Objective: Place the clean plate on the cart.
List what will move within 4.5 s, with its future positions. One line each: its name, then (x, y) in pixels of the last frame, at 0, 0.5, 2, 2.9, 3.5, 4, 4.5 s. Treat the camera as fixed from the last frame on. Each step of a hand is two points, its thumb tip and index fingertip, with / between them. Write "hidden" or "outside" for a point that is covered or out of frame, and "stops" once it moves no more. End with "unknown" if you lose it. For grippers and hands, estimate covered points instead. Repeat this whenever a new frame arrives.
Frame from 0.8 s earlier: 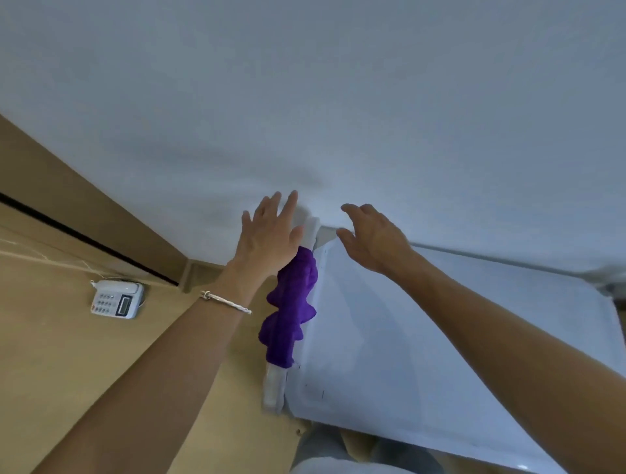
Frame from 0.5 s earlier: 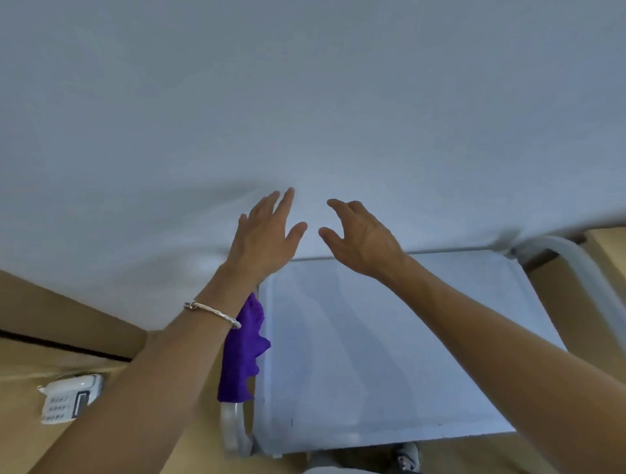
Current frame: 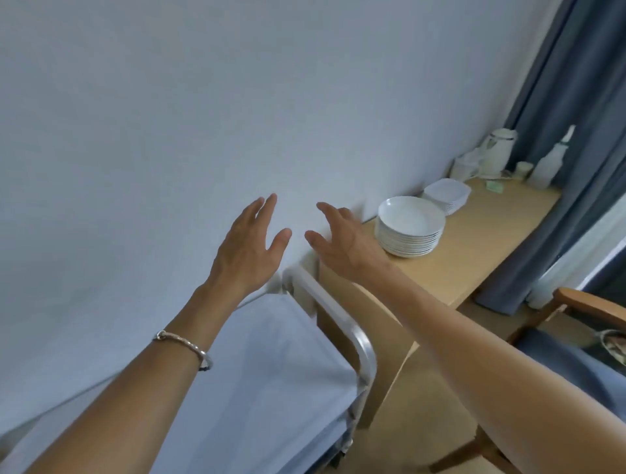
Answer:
stack of round white plates: (410, 225) (410, 225) (415, 212) (325, 241) (149, 405) (74, 451) (72, 456)
left hand: (286, 225)/(271, 189) (445, 175)/(434, 150) (382, 216)/(388, 223) (264, 248)/(276, 257) (71, 438)/(95, 430) outside outside
right hand: (309, 228)/(320, 199) (487, 185)/(493, 169) (420, 198)/(411, 209) (325, 218)/(317, 232) (167, 351)/(163, 365) (107, 394)/(110, 407) (104, 397)/(116, 413)

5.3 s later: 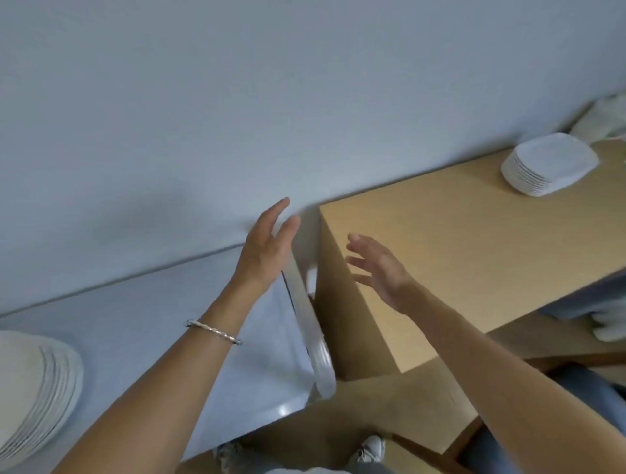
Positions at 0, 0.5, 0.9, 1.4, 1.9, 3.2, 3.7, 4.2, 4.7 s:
stack of rectangular white plates: (550, 163) (550, 163) (550, 163) (550, 163) (542, 170) (155, 427) (192, 333) (175, 339) (171, 339)
left hand: (295, 212)/(290, 193) (479, 212)/(461, 189) (519, 166)/(502, 147) (549, 155)/(517, 146) (515, 166)/(508, 160) outside (148, 345)/(134, 331) (135, 341)/(125, 327) (133, 334)/(122, 316)
right hand: (350, 237)/(343, 240) (528, 221)/(527, 211) (567, 173)/(576, 163) (576, 145)/(579, 143) (562, 152)/(551, 164) (184, 349)/(191, 353) (222, 298)/(229, 303) (209, 312)/(219, 317) (202, 311)/(219, 313)

